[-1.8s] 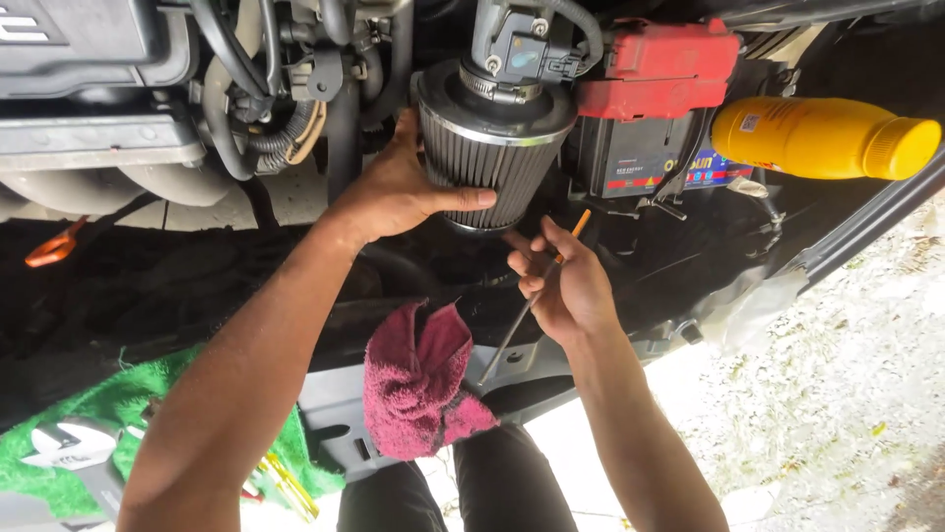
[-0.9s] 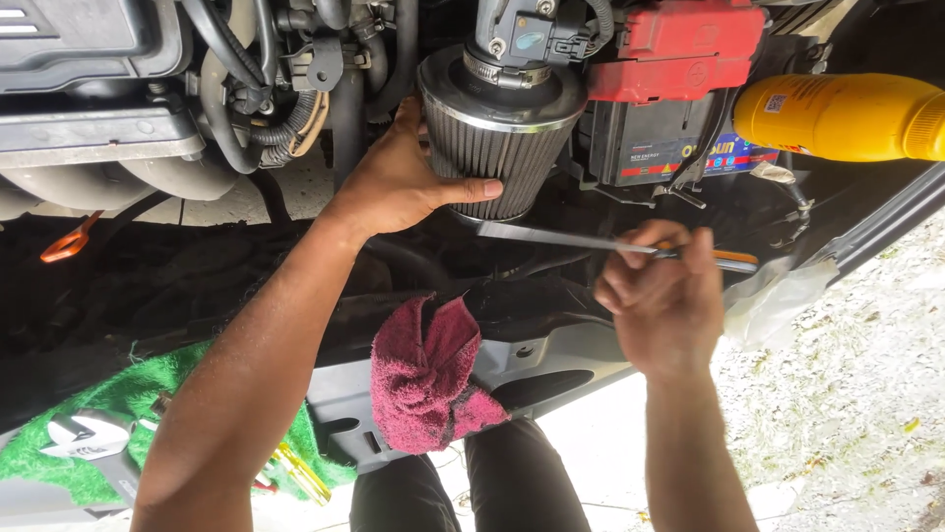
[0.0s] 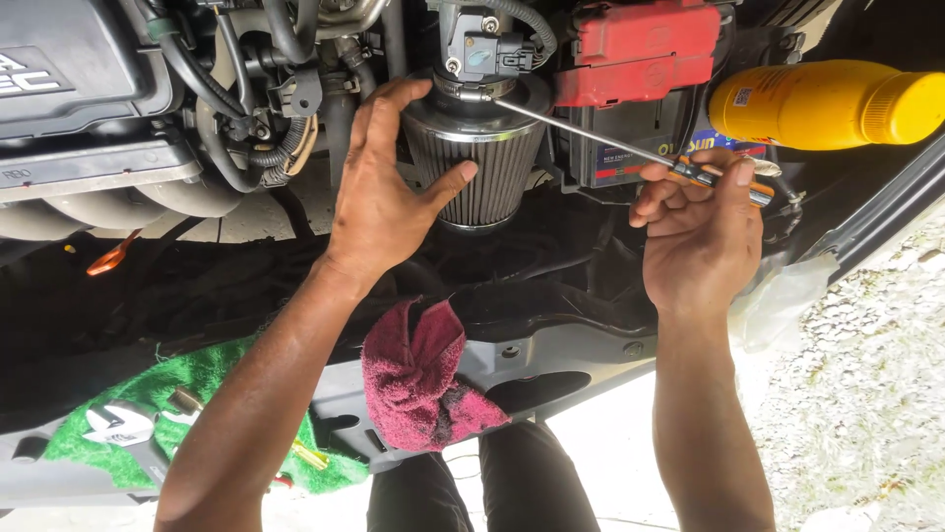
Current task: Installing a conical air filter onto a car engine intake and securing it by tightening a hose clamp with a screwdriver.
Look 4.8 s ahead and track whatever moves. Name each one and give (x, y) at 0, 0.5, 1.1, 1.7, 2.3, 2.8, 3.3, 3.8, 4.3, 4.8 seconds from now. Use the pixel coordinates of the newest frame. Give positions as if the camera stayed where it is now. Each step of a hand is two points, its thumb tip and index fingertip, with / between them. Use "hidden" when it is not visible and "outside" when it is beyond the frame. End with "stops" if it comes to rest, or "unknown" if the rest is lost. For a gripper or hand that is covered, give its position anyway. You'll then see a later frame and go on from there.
screwdriver with orange and black handle: (650, 155) (652, 145) (638, 143) (626, 142) (634, 127) (631, 121) (705, 295) (636, 310) (578, 322) (573, 262)
left hand: (473, 169)/(425, 89) (470, 166)/(452, 92) (473, 165)/(458, 99) (470, 167)/(463, 101) (470, 164)/(459, 97) (472, 164)/(447, 95) stops
right hand: (749, 171)/(697, 161) (752, 155)/(699, 150) (736, 147)/(695, 150) (721, 149)/(724, 135) (717, 139)/(749, 118) (720, 134)/(758, 115) (763, 240)/(762, 196) outside (542, 181)/(528, 139) (523, 201)/(592, 87)

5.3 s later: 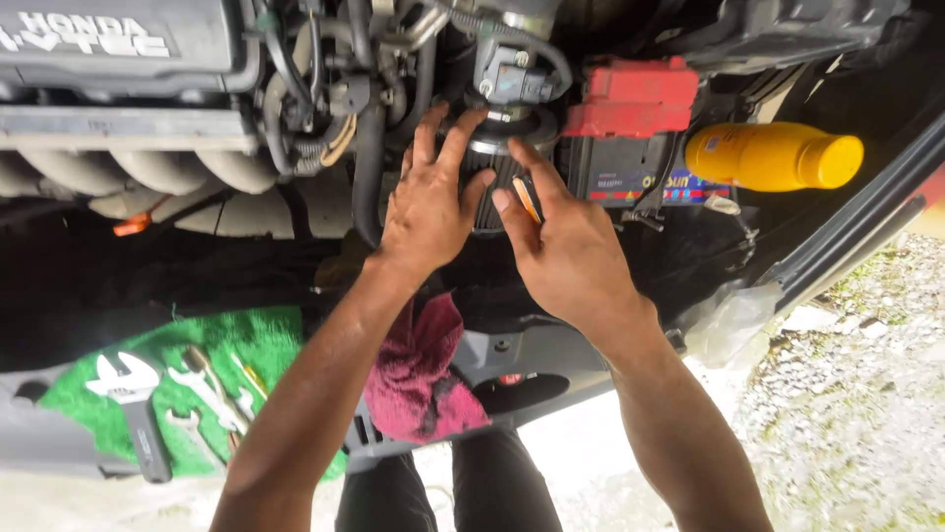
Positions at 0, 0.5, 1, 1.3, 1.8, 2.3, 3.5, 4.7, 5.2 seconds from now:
screwdriver with orange and black handle: (527, 202) (571, 366) (573, 244) (558, 201) (654, 205) (636, 169) (646, 156) (865, 342) (734, 499)
yellow plastic bottle: (771, 157) (771, 157) (771, 157) (771, 157) (771, 157) (771, 157) (771, 157) (764, 264) (643, 414)
right hand: (504, 205)/(513, 150) (561, 270)/(530, 264) (534, 161)/(539, 148) (522, 123)/(521, 132) (762, 201)/(718, 211) (726, 178)/(696, 183) (687, 168)/(700, 155) (813, 293)/(856, 288) (669, 474)/(708, 448)

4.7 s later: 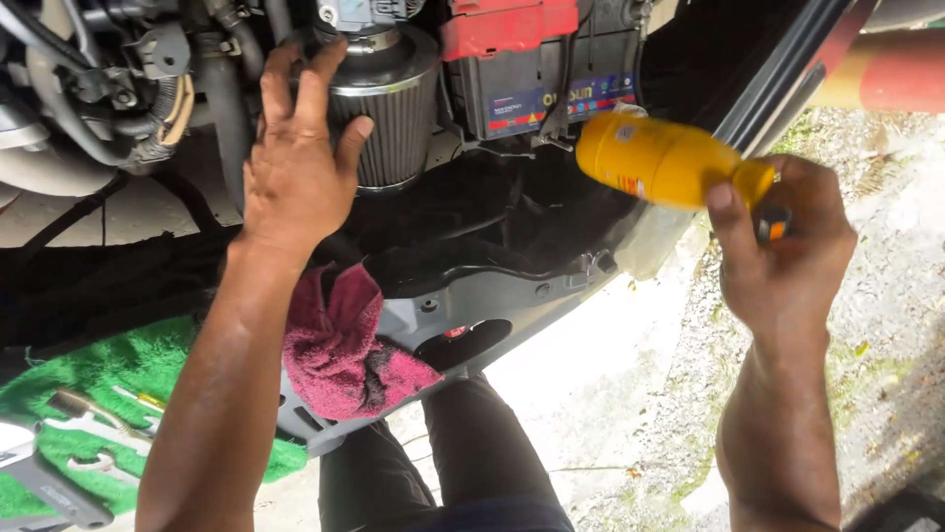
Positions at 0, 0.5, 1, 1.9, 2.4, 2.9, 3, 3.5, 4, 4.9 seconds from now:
screwdriver with orange and black handle: (771, 226) (670, 398) (551, 399) (591, 78) (532, 47) (525, 47) (525, 47) (524, 45) (509, 44) (516, 41)
yellow plastic bottle: (667, 163) (578, 339) (506, 352) stops
left hand: (364, 120)/(338, 42) (363, 114)/(329, 49) (365, 117)/(321, 67) (363, 117)/(340, 39) (366, 117)/(338, 40) (365, 117)/(342, 45) (365, 119)/(343, 46) (363, 118)/(339, 43) (364, 123)/(331, 46) (365, 128)/(351, 42)
right hand: (719, 185)/(760, 171) (611, 389)/(642, 358) (503, 392)/(534, 354) (716, 38)/(650, 53) (633, 18)/(590, 39) (603, 17)/(603, 27) (604, 20)/(605, 33) (603, 29)/(603, 37) (600, 25)/(599, 29) (580, 37)/(592, 18)

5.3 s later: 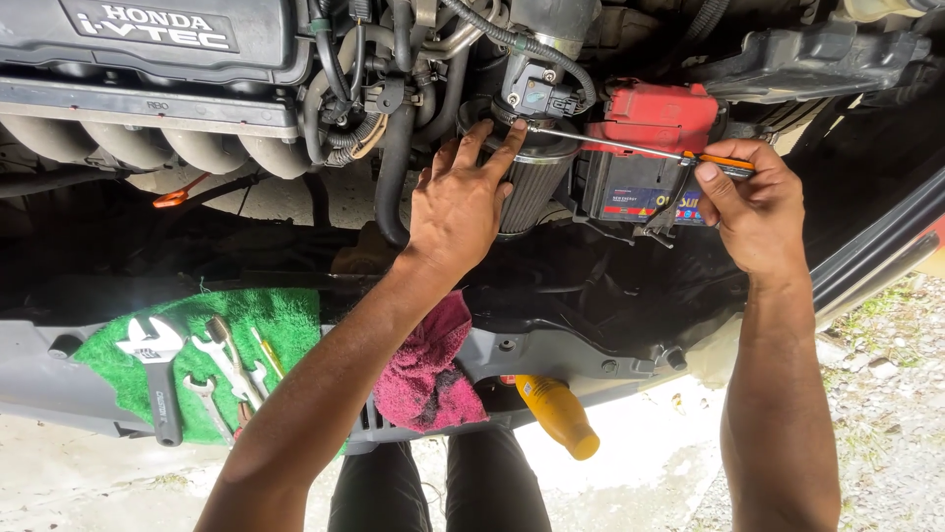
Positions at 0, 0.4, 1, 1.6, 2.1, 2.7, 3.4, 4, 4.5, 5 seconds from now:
right hand: (702, 168)/(711, 155) (697, 168)/(702, 178) (694, 170)/(704, 151) (685, 169)/(691, 162) (685, 173)/(689, 169) (687, 153)/(697, 180) (681, 177)/(690, 171) (675, 174)/(676, 175) (678, 165)/(674, 169) (680, 147)/(693, 176)

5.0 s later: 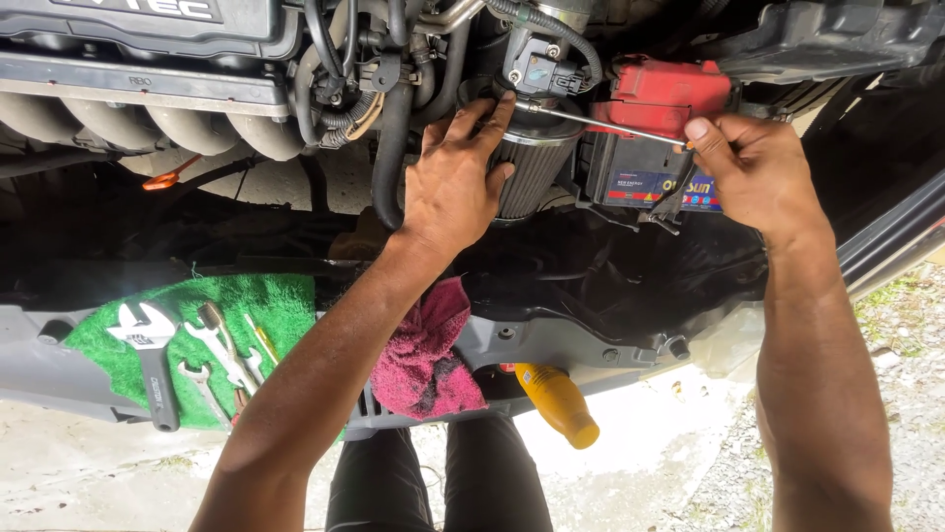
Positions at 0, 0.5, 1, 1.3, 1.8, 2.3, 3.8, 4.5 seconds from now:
screwdriver with orange and black handle: (650, 136) (646, 137) (641, 139) (644, 139) (644, 132) (644, 127) (637, 145) (632, 151)
right hand: (690, 126)/(703, 157) (681, 156)/(698, 152) (678, 159)/(700, 154) (686, 135)/(691, 152) (677, 144)/(681, 136) (677, 136)/(689, 124) (654, 148)/(661, 157) (649, 162)/(660, 164)

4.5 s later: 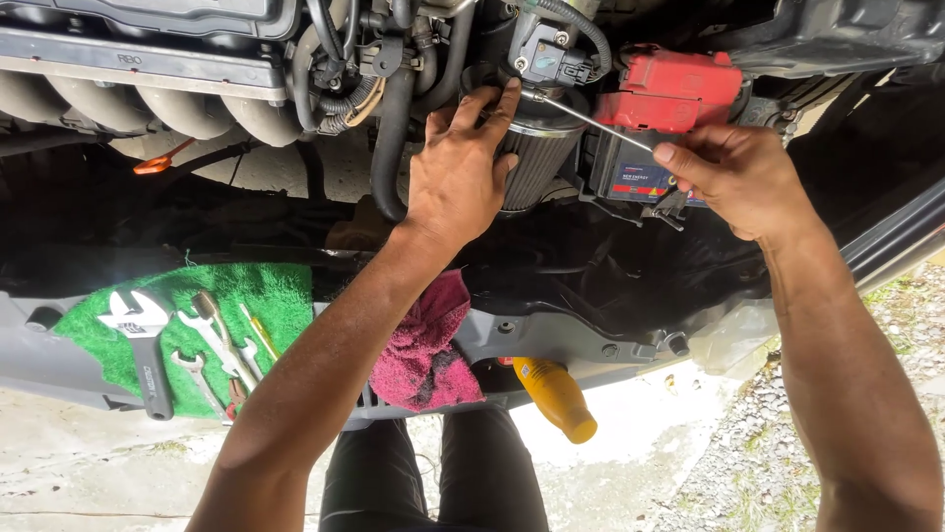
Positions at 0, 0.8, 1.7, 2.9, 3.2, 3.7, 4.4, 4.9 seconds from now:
screwdriver with orange and black handle: (639, 145) (642, 138) (627, 188) (647, 145) (650, 144) (646, 141) (649, 133) (644, 126)
left hand: (508, 163)/(510, 85) (506, 164)/(511, 86) (521, 165)/(507, 87) stops
right hand: (657, 157)/(667, 159) (660, 139)/(666, 154) (647, 217)/(654, 210) (674, 152)/(678, 146) (677, 153)/(682, 147) (670, 146)/(671, 140) (664, 145)/(680, 136) (666, 132)/(674, 136)

